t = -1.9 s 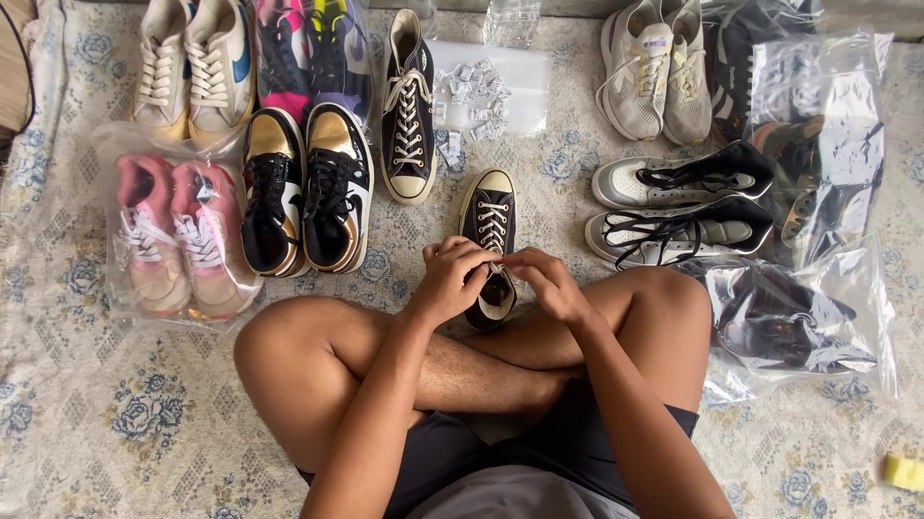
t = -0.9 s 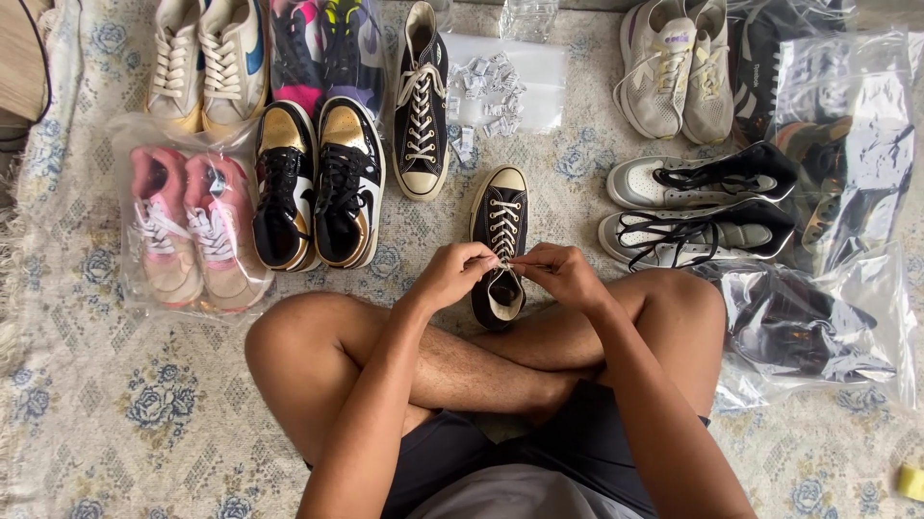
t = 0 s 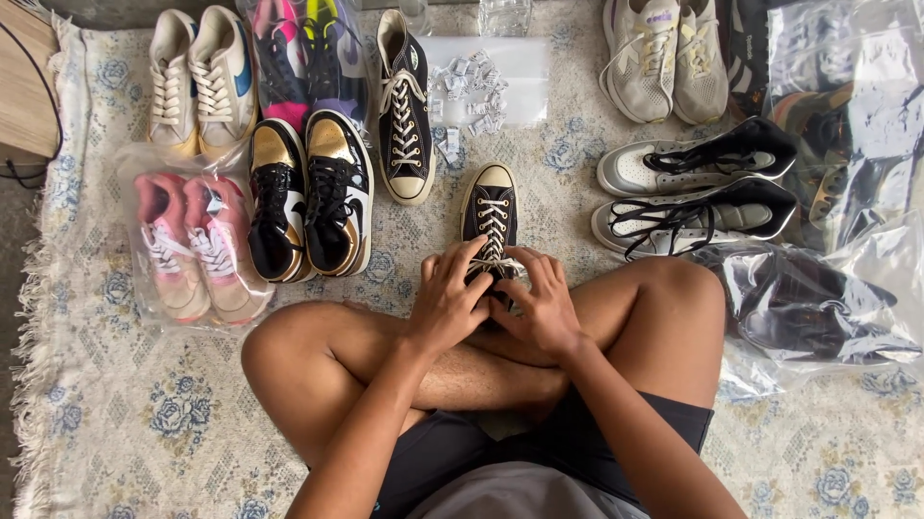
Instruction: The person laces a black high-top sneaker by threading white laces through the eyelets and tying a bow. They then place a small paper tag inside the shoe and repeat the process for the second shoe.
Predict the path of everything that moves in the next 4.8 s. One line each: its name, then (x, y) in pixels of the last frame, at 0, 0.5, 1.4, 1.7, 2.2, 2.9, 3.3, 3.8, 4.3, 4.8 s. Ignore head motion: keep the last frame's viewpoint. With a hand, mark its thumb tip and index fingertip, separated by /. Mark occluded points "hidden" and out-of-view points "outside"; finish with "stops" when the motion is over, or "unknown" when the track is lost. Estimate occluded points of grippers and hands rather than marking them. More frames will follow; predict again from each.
black high-top sneaker with white laces: (491, 239) (492, 239) (492, 236) (495, 235) (490, 240) (501, 278) (494, 275) (494, 268) (487, 259) (483, 213)
left hand: (484, 290)/(484, 282) (486, 276)/(477, 279) (488, 276)/(486, 276) (495, 276)/(492, 255) (478, 251)/(492, 248) (464, 251)/(477, 234) (458, 244)/(464, 224) (440, 243)/(446, 232) (414, 226)/(422, 230) (437, 217)/(406, 200)
right hand: (495, 294)/(502, 283) (497, 288)/(510, 295) (501, 286)/(509, 288) (502, 288)/(509, 288) (503, 289)/(518, 267) (582, 215)/(538, 221) (555, 221)/(535, 236) (565, 216)/(539, 228) (569, 218)/(536, 226) (591, 219)/(570, 213)

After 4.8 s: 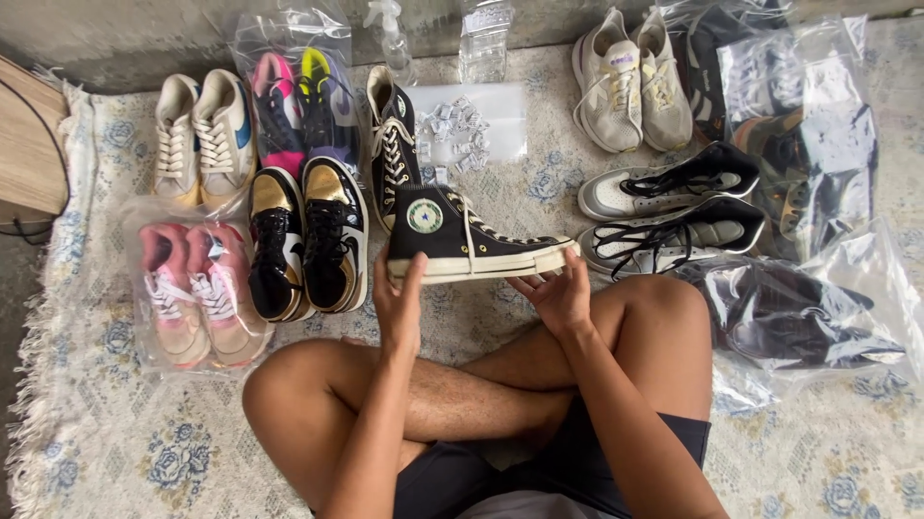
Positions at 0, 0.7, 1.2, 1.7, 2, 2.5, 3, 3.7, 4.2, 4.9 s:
black high-top sneaker with white laces: (469, 245) (478, 252) (485, 248) (464, 254) (476, 250) (493, 257) (485, 257) (491, 262) (495, 252) (485, 256)
left hand: (425, 251)/(396, 237) (427, 234)/(448, 239) (418, 233)/(426, 230) (464, 256)/(396, 211) (421, 230)/(381, 224) (405, 255)/(392, 222) (408, 233)/(385, 234) (430, 237)/(400, 211) (490, 300)/(480, 262) (487, 281)/(462, 253)
right hand: (572, 246)/(553, 242) (487, 298)/(518, 255) (450, 274)/(475, 240) (485, 302)/(492, 270) (513, 270)/(553, 228) (538, 281)/(580, 218) (511, 297)/(530, 260) (524, 293)/(538, 251) (555, 220)/(553, 194) (492, 256)/(503, 232)

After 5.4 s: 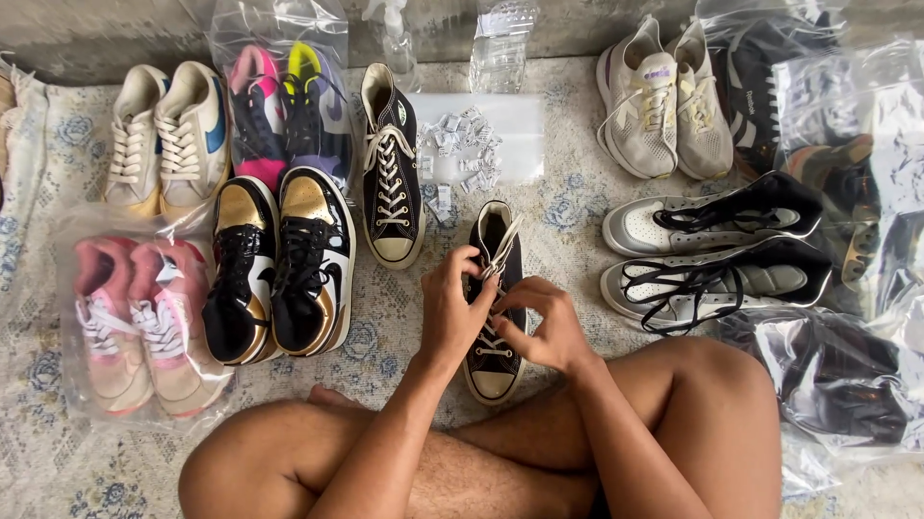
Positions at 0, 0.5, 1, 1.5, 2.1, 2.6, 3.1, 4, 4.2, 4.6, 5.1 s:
left hand: (497, 279)/(479, 255) (484, 277)/(489, 266) (474, 264)/(481, 252) (463, 260)/(468, 253) (480, 282)/(481, 243) (507, 282)/(498, 272) (454, 298)/(457, 271) (507, 274)/(510, 258) (508, 272)/(506, 267) (497, 268)/(493, 268) (490, 265)/(491, 263)
right hand: (496, 321)/(498, 309) (493, 279)/(498, 251) (509, 268)/(511, 260) (513, 275)/(523, 284) (513, 288)/(524, 292) (516, 270)/(522, 294) (488, 318)/(486, 314) (504, 301)/(513, 300) (502, 330)/(491, 314) (499, 292)/(515, 288) (514, 285)/(514, 283)

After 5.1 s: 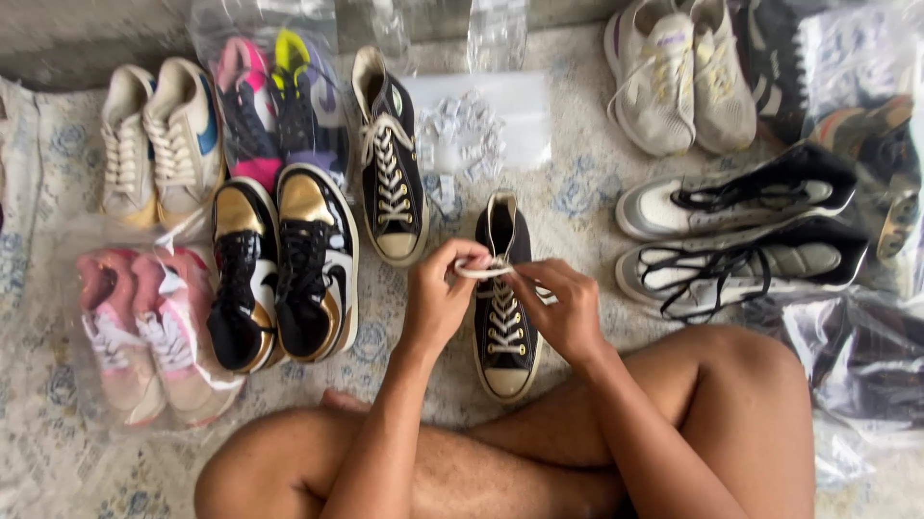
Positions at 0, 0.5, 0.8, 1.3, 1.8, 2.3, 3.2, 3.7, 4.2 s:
left hand: (487, 257)/(487, 254) (461, 282)/(466, 272) (429, 287)/(439, 258) (481, 276)/(483, 256) (475, 270)/(481, 265) (460, 252)/(465, 236) (469, 269)/(478, 235) (482, 261)/(484, 260) (482, 269)/(485, 262)
right hand: (514, 276)/(513, 274) (537, 273)/(532, 269) (538, 284)/(531, 262) (516, 279)/(510, 259) (528, 265)/(521, 272) (532, 245)/(531, 257) (543, 239)/(535, 233) stops

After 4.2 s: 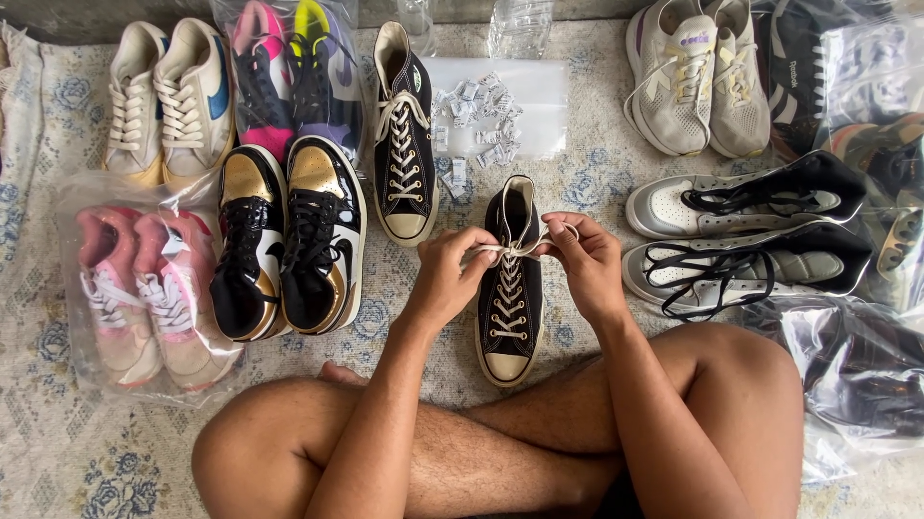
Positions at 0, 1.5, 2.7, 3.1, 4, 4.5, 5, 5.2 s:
left hand: (494, 254)/(497, 248) (473, 231)/(468, 198) (476, 231)/(473, 198) (476, 232)/(473, 198) (478, 232)/(472, 209) (469, 223)/(470, 217) (460, 226)/(462, 207) (460, 254)/(455, 214)
right hand: (556, 222)/(546, 217) (551, 243)/(544, 230) (558, 263)/(559, 254) (562, 252)/(573, 217) (558, 229)/(562, 214) (569, 220)/(575, 207) (570, 219)/(576, 205) (565, 227)/(568, 206)

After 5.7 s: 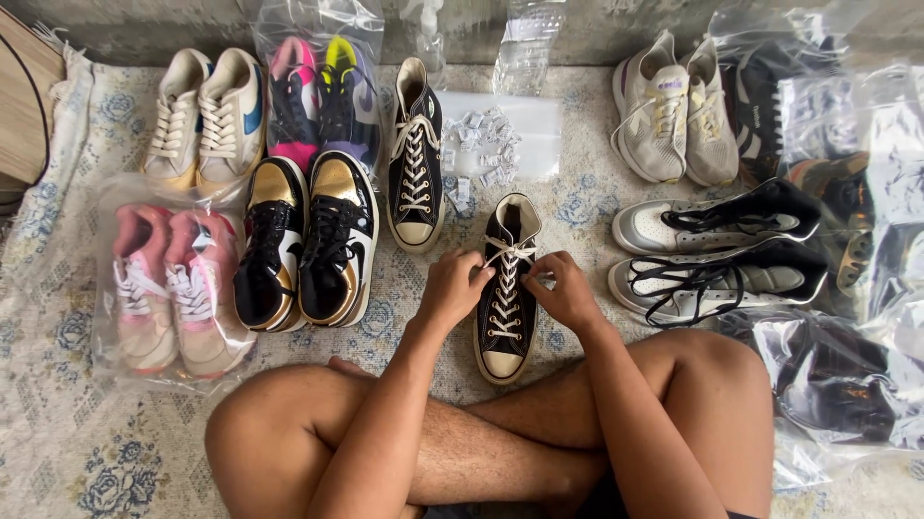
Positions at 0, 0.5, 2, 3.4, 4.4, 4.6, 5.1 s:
black high-top sneaker with white laces: (507, 293) (507, 288) (509, 277) (502, 268) (511, 271) stops
black high-top sneaker with white laces: (416, 161) (416, 161) (416, 161) (415, 167) (456, 268) (459, 269) (461, 277)
left hand: (489, 273)/(482, 273) (489, 310)/(486, 305) (513, 264)/(502, 264) (444, 219)/(374, 187) (479, 319)/(421, 294) (483, 319)/(422, 292) (486, 323)/(429, 292)
right hand: (527, 279)/(533, 273) (528, 281)/(535, 263) (536, 267)/(534, 274) (469, 299)/(537, 237) (486, 311)/(551, 251) stops

